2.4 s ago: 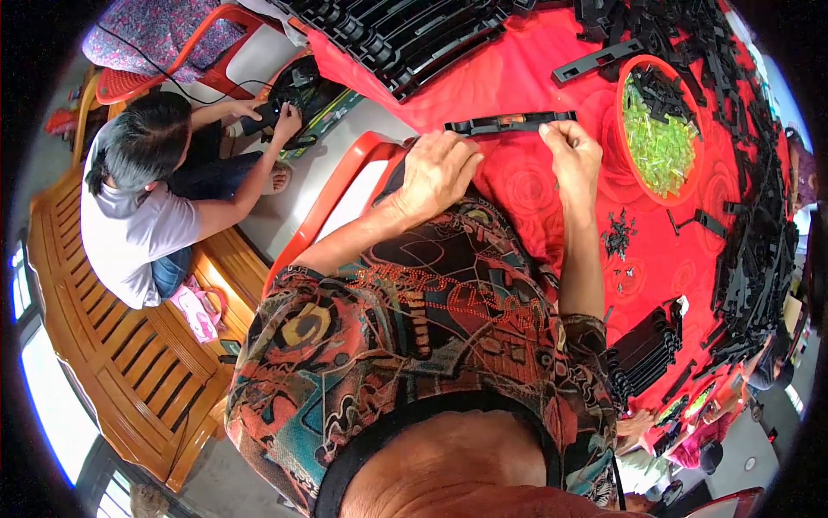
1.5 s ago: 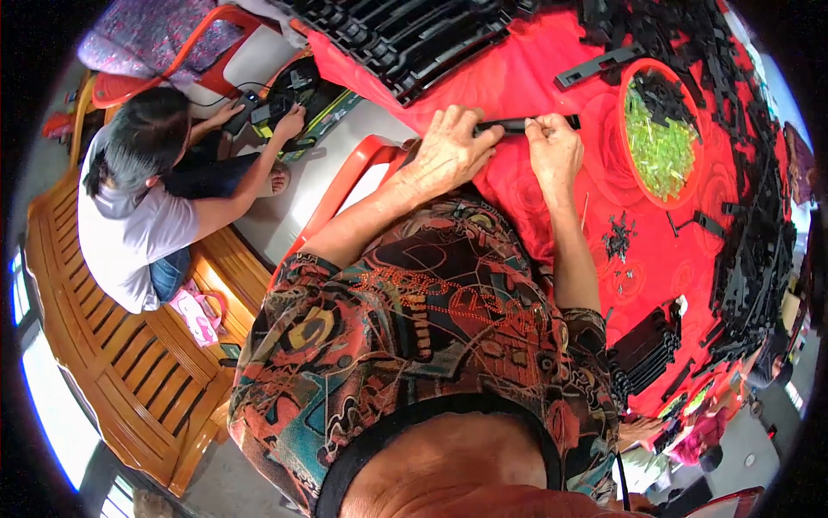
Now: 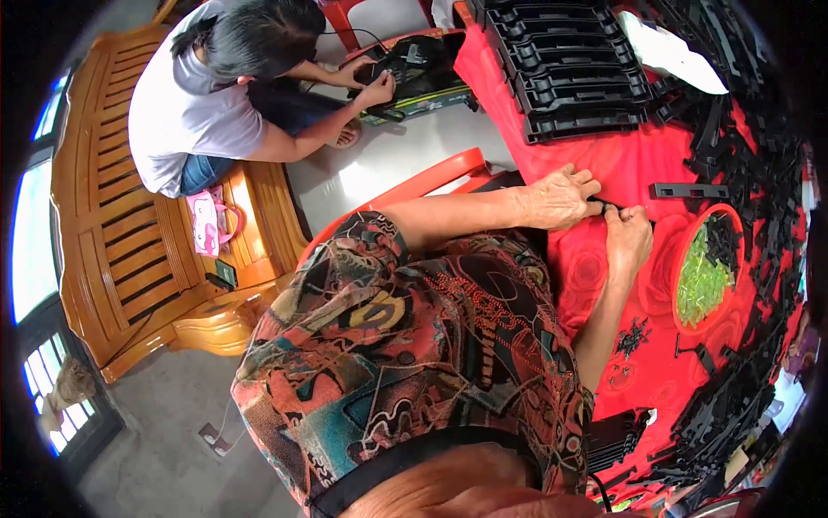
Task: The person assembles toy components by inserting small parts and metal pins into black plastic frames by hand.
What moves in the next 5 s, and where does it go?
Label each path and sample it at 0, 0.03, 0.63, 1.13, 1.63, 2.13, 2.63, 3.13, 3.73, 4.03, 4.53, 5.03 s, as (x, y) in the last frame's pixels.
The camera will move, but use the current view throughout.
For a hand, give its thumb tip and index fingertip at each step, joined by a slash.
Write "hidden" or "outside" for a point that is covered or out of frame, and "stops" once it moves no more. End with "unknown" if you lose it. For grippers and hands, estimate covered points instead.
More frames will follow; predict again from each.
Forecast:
left hand: (583, 216)/(594, 207) (584, 216)/(594, 207) (588, 215)/(593, 204) (594, 219)/(597, 209) (572, 214)/(575, 207) (569, 215)/(587, 207) (571, 216)/(581, 208) (572, 216)/(584, 207) (580, 221)/(594, 210) (583, 219)/(595, 208) (578, 224)/(590, 213) (578, 225)/(589, 214)
right hand: (610, 205)/(623, 217) (610, 205)/(624, 217) (614, 201)/(622, 212) (678, 237)/(662, 220) (683, 247)/(683, 230) (653, 220)/(654, 201) (650, 213)/(650, 196) (648, 207)/(644, 196) (652, 207)/(651, 195) (655, 210)/(654, 197) (648, 209)/(643, 198) (645, 204)/(640, 195)

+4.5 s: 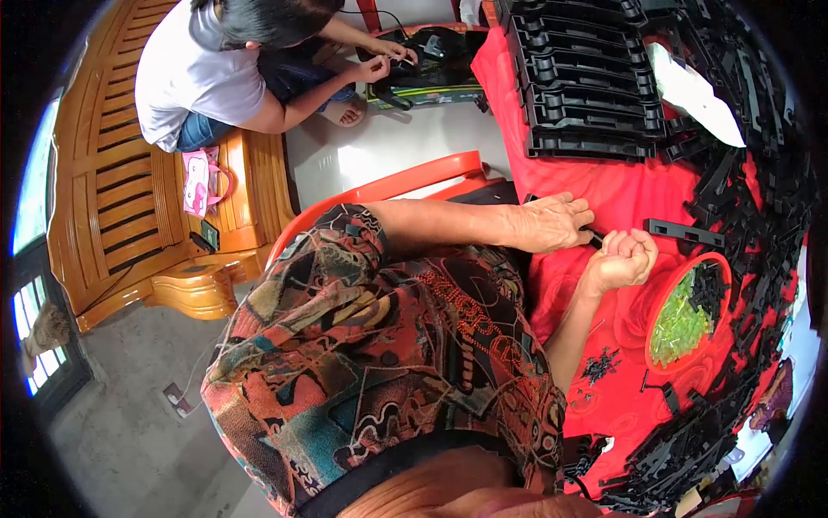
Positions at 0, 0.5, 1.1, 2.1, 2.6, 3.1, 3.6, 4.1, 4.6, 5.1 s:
long black plastic frame: (585, 233) (584, 232) (577, 223) (575, 28) (579, 28) hidden hidden hidden hidden hidden
small metal pin tool: hidden hidden hidden (588, 280) (582, 277) (572, 277) (567, 278) (563, 279) (557, 278) (554, 280)
left hand: (567, 243)/(581, 234) (567, 244)/(580, 235) (563, 230)/(586, 215) (571, 33)/(573, 23) (565, 25)/(566, 19) (565, 35)/outside (551, 29)/outside (549, 25)/outside (578, 22)/outside (567, 14)/outside
right hand: (640, 242)/(637, 231) (638, 236)/(635, 226) (659, 267)/(659, 255) (634, 282)/(634, 272) (628, 274)/(627, 264) (620, 270)/(619, 262) (612, 266)/(611, 258) (606, 267)/(604, 258) (601, 264)/(599, 255) (599, 264)/(595, 256)

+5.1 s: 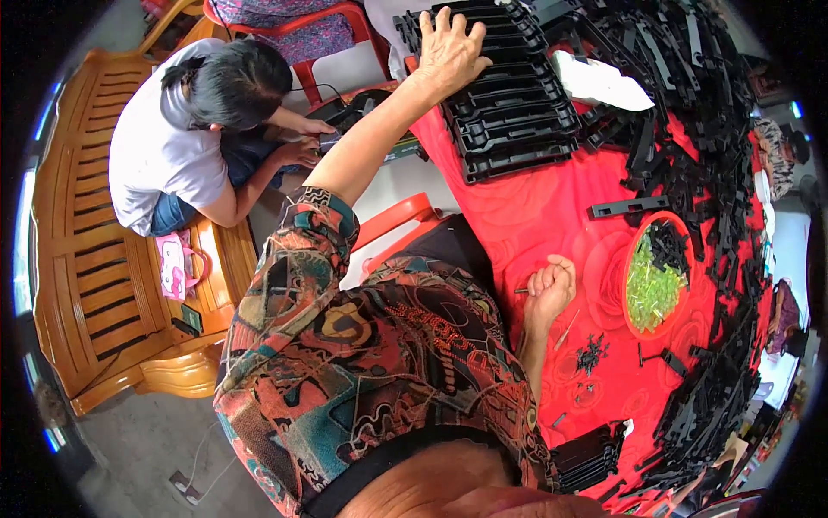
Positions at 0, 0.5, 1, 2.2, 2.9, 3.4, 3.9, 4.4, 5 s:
long black plastic frame: hidden hidden (648, 151) (648, 151) (648, 148) (557, 220) (545, 214) (540, 211) (535, 214)
small metal pin tool: (521, 291) (546, 278) hidden hidden hidden hidden hidden (598, 303) (658, 315)
left hand: (482, 53)/(478, 19) (530, 226)/(527, 218) (522, 239)/(532, 213) (518, 229)/(528, 211) (520, 226)/(531, 212) (509, 242)/(517, 200) (498, 226)/(510, 208) (521, 225)/(535, 192) (513, 223)/(521, 199)
right hand: (559, 265)/(553, 258) (574, 268)/(570, 257) (563, 265)/(559, 253) (599, 229)/(596, 222) (633, 171)/(648, 178) (509, 218)/(528, 223) (494, 222)/(509, 218) (599, 280)/(605, 279) (657, 305)/(660, 305)

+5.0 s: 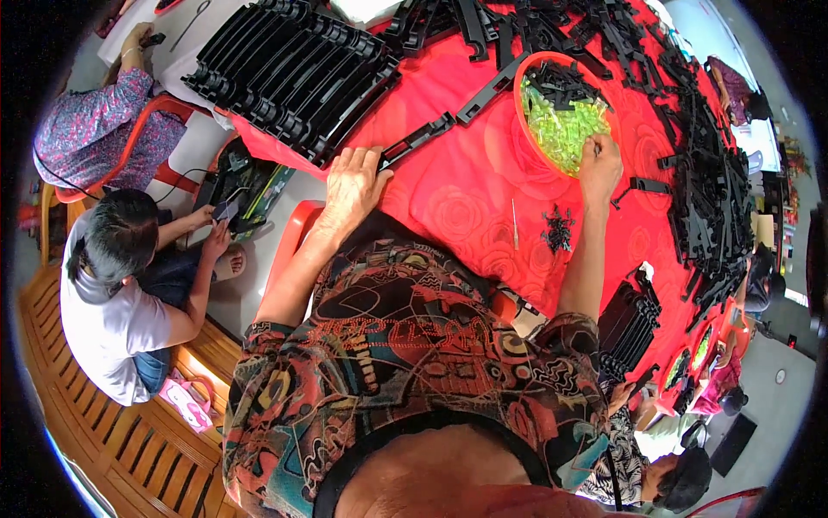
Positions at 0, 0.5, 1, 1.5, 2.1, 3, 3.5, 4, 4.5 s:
small metal pin tool: (596, 149) hidden hidden hidden (473, 186) (445, 156) hidden hidden hidden
small yellow-green vial: hidden hidden hidden hidden (418, 192) (402, 159) (398, 159) stops
left hand: (388, 171)/(379, 147) (395, 175)/(390, 148) (389, 183)/(382, 150) (383, 185)/(378, 164) (414, 195)/(419, 199) (385, 186)/(384, 167) (390, 184)/(398, 159) (391, 182)/(396, 160) (391, 186)/(392, 166)
right hand: (588, 140)/(592, 138) (584, 118)/(587, 117) (584, 120)/(588, 119) (588, 119)/(590, 115) (440, 184)/(442, 178) (420, 148)/(425, 146) (410, 163)/(415, 151) (419, 167)/(417, 152) (422, 171)/(412, 153)

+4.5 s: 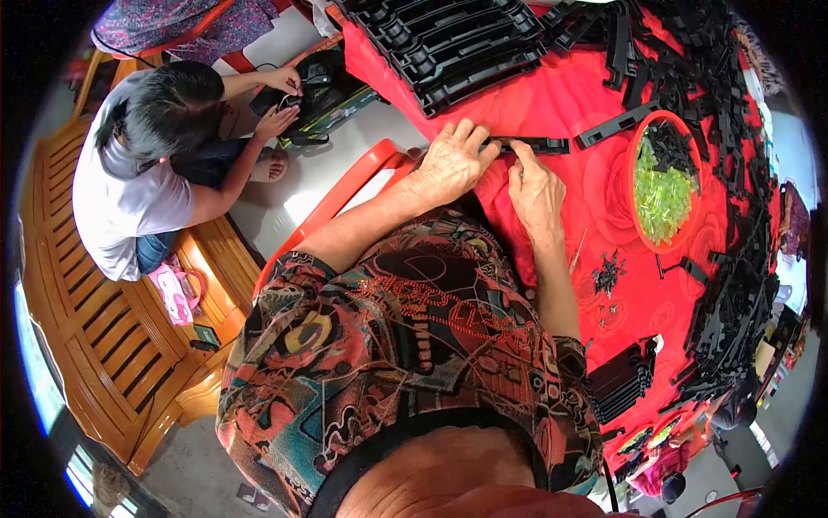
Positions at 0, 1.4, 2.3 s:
small black plastic insert: hidden (667, 151) (678, 166)
left hand: (485, 163)/(494, 145) (494, 155)/(496, 143) (513, 186)/(515, 171)
right hand: (519, 163)/(517, 142) (670, 155)/(674, 149) (694, 168)/(691, 168)

